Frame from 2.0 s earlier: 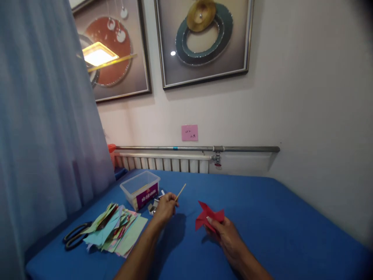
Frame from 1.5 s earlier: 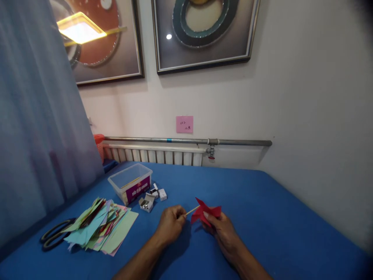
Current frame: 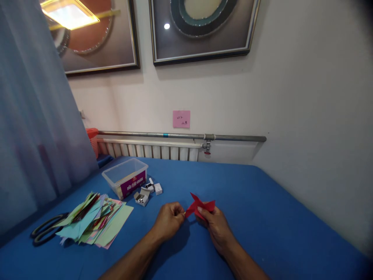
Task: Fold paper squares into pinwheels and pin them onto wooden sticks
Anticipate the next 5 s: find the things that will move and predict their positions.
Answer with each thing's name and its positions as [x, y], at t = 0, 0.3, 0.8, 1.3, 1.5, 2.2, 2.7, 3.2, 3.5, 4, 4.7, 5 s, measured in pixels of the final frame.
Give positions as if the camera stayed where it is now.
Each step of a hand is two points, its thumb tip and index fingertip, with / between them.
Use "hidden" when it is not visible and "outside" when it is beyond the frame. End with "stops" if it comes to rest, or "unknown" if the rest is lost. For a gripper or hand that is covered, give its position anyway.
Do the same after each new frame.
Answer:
red paper pinwheel: [199, 208] [199, 208] [200, 207] [201, 208] [201, 208] [200, 205] [205, 203] [194, 190] [196, 191] [194, 190] [198, 193] [201, 196]
thin wooden stick: [185, 213] [186, 213] hidden hidden hidden hidden [193, 214] [186, 204] [186, 206] [185, 205] [186, 207] [188, 209]
left hand: [187, 213]/[183, 218] [185, 215]/[184, 219] [184, 215]/[185, 220] [182, 217]/[185, 223] [183, 218]/[185, 223] [184, 215]/[186, 221] [183, 222]/[185, 225] [179, 212]/[181, 215] [180, 212]/[182, 217] [179, 210]/[181, 215] [179, 211]/[182, 216] [182, 214]/[184, 219]
right hand: [196, 205]/[198, 205] [197, 206]/[199, 205] [198, 205]/[199, 204] [198, 206]/[200, 206] [198, 205]/[200, 206] [198, 204]/[202, 203] [201, 202]/[206, 202] [203, 198]/[201, 198] [193, 207]/[189, 203] [206, 199]/[205, 192] [205, 198]/[207, 194] [203, 200]/[206, 198]

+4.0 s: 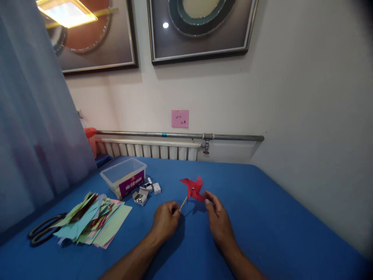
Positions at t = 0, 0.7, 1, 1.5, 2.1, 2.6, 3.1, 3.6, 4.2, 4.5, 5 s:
red paper pinwheel: [193, 189] [197, 192] [199, 195] [200, 196] [197, 194] [197, 194] [194, 190] [195, 191] [194, 191] stops
right hand: [204, 198]/[203, 191] [204, 197]/[205, 193] [201, 199]/[204, 197] [200, 201]/[202, 197] [200, 200]/[202, 199] [209, 193]/[208, 192] [200, 199]/[198, 204] [211, 193]/[209, 192] [202, 197]/[200, 205] [196, 201]/[195, 203] [202, 198]/[200, 197]

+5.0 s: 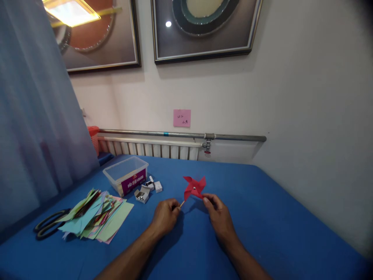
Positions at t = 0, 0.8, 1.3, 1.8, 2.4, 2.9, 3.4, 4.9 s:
red paper pinwheel: [195, 187] [186, 181] [194, 187] [193, 187] [195, 186] [193, 184] [197, 184] [204, 174]
thin wooden stick: [183, 203] [183, 198] [192, 203] [192, 203] [194, 202] [191, 201] [195, 201] [206, 182]
left hand: [177, 208]/[180, 212] [183, 208]/[181, 209] [192, 215]/[190, 220] [193, 214]/[189, 220] [194, 216]/[189, 222] [195, 214]/[188, 223] [191, 218]/[190, 223] [192, 227]/[195, 230]
right hand: [203, 196]/[201, 196] [195, 203]/[192, 207] [192, 209]/[191, 215] [192, 210]/[191, 216] [192, 209]/[193, 215] [191, 211]/[191, 216] [194, 207]/[194, 213] [206, 187]/[207, 186]

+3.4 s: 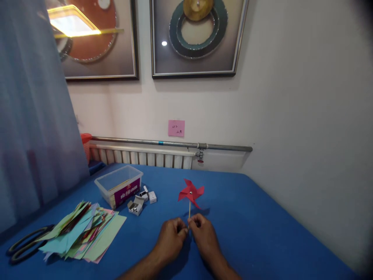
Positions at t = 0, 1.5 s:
red paper pinwheel: [191, 193] [197, 182]
thin wooden stick: [189, 210] [199, 191]
left hand: [186, 228]/[184, 234] [186, 239]/[190, 242]
right hand: [189, 216]/[189, 223] [200, 196]/[200, 195]

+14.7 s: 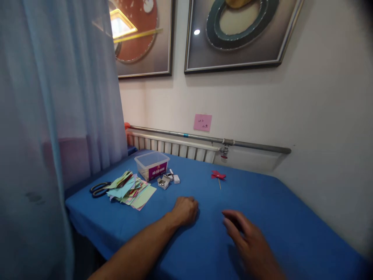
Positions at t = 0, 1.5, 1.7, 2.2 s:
light green paper square: [117, 181] [122, 178] [122, 178] [196, 184]
left hand: [196, 208]/[194, 209] [120, 177]/[121, 181] [116, 173]/[119, 175] [191, 181]/[194, 186]

